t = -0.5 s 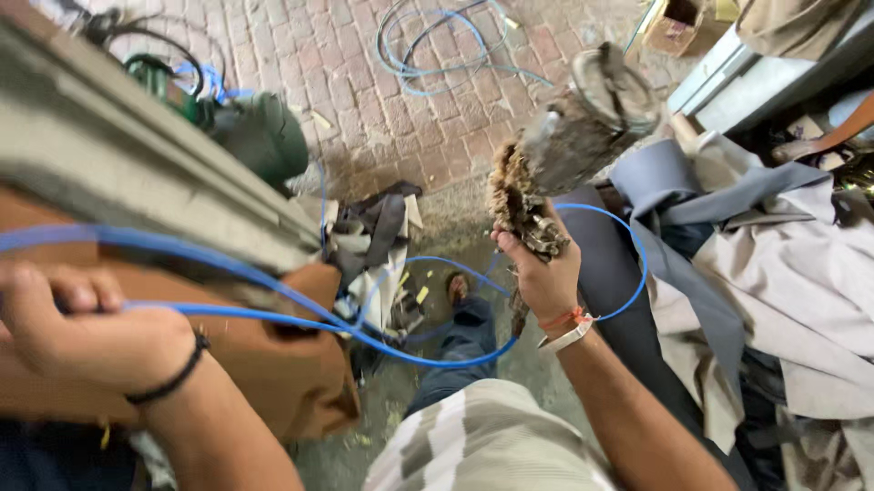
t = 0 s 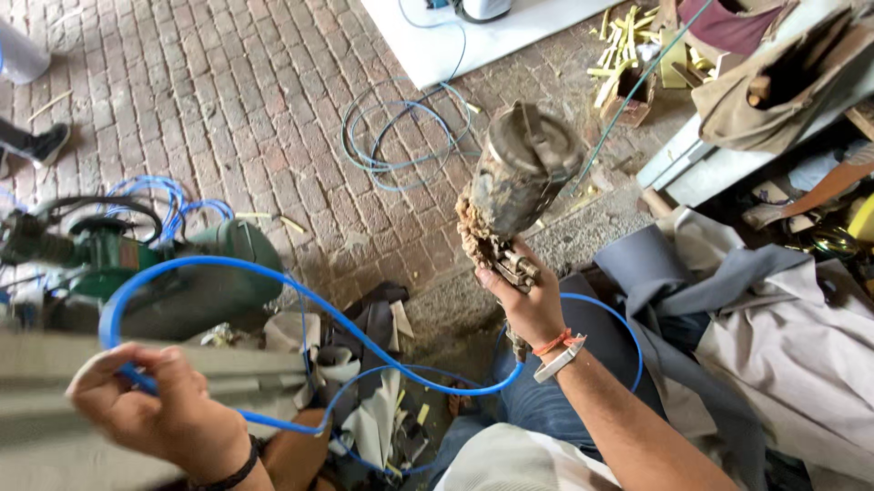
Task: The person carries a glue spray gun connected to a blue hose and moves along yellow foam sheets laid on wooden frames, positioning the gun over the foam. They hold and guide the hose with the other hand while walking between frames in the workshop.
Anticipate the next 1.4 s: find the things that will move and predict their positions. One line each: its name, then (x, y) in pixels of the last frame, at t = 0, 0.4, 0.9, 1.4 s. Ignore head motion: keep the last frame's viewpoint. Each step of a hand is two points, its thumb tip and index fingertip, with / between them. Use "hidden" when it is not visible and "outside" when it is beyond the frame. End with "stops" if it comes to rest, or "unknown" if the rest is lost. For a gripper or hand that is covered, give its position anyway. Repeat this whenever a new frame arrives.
glue-crusted spray gun: (511, 202) (525, 78) outside (659, 8)
blue air hose: (325, 308) (368, 141) outside outside
left hand: (161, 347)/(132, 355) (272, 143)/(249, 135) outside outside
right hand: (484, 271)/(486, 245) (503, 132)/(508, 117) (595, 34)/(606, 22) (614, 33)/(634, 34)

